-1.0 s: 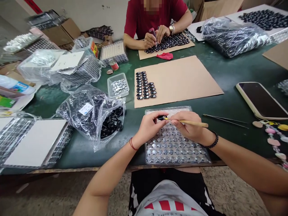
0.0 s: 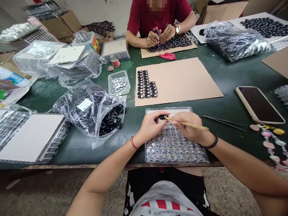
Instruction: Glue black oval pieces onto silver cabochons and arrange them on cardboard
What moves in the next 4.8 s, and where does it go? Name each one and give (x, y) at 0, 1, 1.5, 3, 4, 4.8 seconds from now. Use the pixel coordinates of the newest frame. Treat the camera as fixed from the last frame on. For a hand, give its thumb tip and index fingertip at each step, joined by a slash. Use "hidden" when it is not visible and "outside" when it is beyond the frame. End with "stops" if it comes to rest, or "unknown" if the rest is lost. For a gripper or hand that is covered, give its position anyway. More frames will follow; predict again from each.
wooden pickup stick with yellow tip: (188, 124) (172, 110) (172, 108) (166, 70) (180, 117) (200, 113)
black oval piece: (163, 117) (161, 115) (164, 117) (151, 80) stops
left hand: (166, 120)/(170, 115) (166, 115)/(166, 112) (169, 120)/(167, 117) (135, 99)/(137, 95) (167, 121)/(172, 116) (164, 116)/(165, 111)
right hand: (173, 123)/(172, 124) (165, 119)/(163, 114) (165, 119)/(162, 117) (161, 69)/(158, 77) (169, 120)/(166, 120) (183, 111)/(180, 116)

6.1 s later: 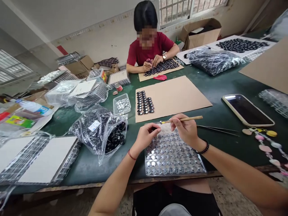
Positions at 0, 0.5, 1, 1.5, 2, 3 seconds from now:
wooden pickup stick with yellow tip: (182, 120) (177, 119) (172, 118) (177, 125) (182, 122) (176, 130)
black oval piece: (152, 130) (155, 128) (158, 126) (160, 128) stops
silver cabochon: (161, 122) (162, 124) (163, 125) (162, 127) stops

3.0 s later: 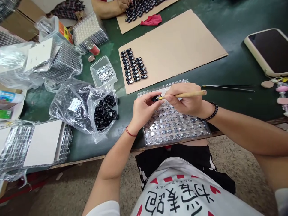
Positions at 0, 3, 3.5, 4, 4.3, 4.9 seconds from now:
wooden pickup stick with yellow tip: (184, 95) hidden hidden (183, 57) (178, 70) (139, 43)
black oval piece: (156, 98) hidden hidden (166, 73) (161, 85) (136, 54)

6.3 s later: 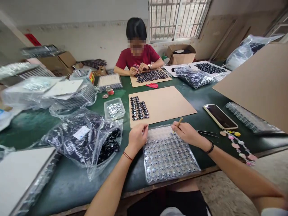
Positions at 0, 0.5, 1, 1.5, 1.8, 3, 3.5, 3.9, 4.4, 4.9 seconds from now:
wooden pickup stick with yellow tip: (179, 124) (165, 133) (171, 133) (173, 141) (174, 136) (179, 126) (177, 128) (176, 127) (178, 125) (183, 119)
black oval piece: hidden hidden hidden hidden hidden hidden hidden (141, 126) (153, 135) (161, 142)
silver cabochon: hidden hidden hidden hidden (158, 136) (159, 133) (159, 136) (160, 134) (161, 131) (165, 126)
left hand: (147, 128)/(148, 127) (154, 133)/(156, 131) (158, 136)/(159, 138) (159, 137)/(159, 141) (156, 132)/(156, 138) (124, 129)/(123, 123) (119, 146)/(117, 147) (139, 122)/(142, 123) (156, 126)/(156, 132) (162, 134)/(160, 136)
right hand: (172, 125)/(176, 132) (161, 133)/(162, 138) (163, 134)/(164, 138) (164, 140)/(163, 144) (165, 136)/(163, 139) (170, 127)/(166, 132) (168, 129)/(165, 134) (168, 127)/(165, 133) (169, 124)/(167, 130) (176, 117)/(172, 123)

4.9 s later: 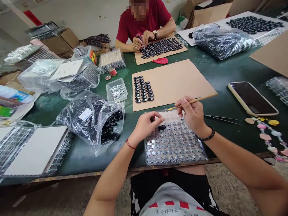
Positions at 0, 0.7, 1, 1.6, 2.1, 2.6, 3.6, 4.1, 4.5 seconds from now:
wooden pickup stick with yellow tip: (192, 102) (188, 104) (188, 102) (187, 105) (187, 117) (184, 119) (181, 106) (172, 104) (167, 107)
black oval piece: (162, 127) (162, 128) (163, 129) (156, 119) (159, 120) (160, 120) (158, 119) (160, 114) (160, 114)
silver cabochon: (166, 110) (165, 113) (165, 112) (164, 115) (163, 120) hidden hidden hidden hidden
left hand: (164, 119)/(161, 121) (165, 132)/(162, 128) (168, 131)/(162, 132) (164, 117)/(164, 118) (165, 121)/(167, 119) (167, 123)/(167, 118) (166, 120)/(166, 116) (160, 113)/(165, 112) (162, 116)/(164, 110)
right hand: (183, 99)/(177, 107) (177, 102)/(172, 110) (179, 99)/(174, 108) (178, 102)/(173, 111) (174, 116)/(170, 122) (171, 118)/(170, 123) (173, 105)/(171, 114) (164, 111)/(166, 113) (161, 118)/(161, 114)

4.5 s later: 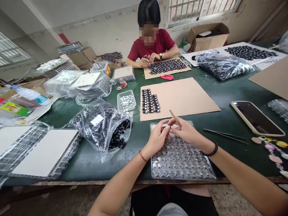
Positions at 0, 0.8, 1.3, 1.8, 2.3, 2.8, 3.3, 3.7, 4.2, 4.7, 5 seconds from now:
wooden pickup stick with yellow tip: (176, 119) (155, 88) (157, 83) (137, 215) outside (207, 168) (198, 122) (175, 120) (177, 130) (180, 125) (183, 122)
black oval piece: (167, 125) (154, 93) (156, 93) (156, 93) (156, 93) hidden hidden hidden hidden hidden hidden
black oval piece: hidden (159, 126) (152, 123) (74, 123) (76, 124) (113, 113) (148, 122) (150, 124) (151, 125) (153, 127) (154, 128)
left hand: (170, 126)/(172, 121) (162, 126)/(162, 121) (156, 122)/(156, 121) (70, 122)/(73, 114) (70, 125)/(72, 119) (111, 113)/(109, 110) (154, 120)/(156, 118) (161, 126)/(162, 131) (165, 132)/(166, 132) (159, 124)/(158, 128) (158, 123)/(159, 122)
right hand: (169, 129)/(169, 125) (155, 93)/(154, 93) (154, 86)/(153, 88) outside outside (200, 164)/(183, 168) (189, 122)/(192, 128) (168, 120)/(170, 126) (168, 133)/(166, 133) (171, 126)/(169, 128) (175, 122)/(172, 125)

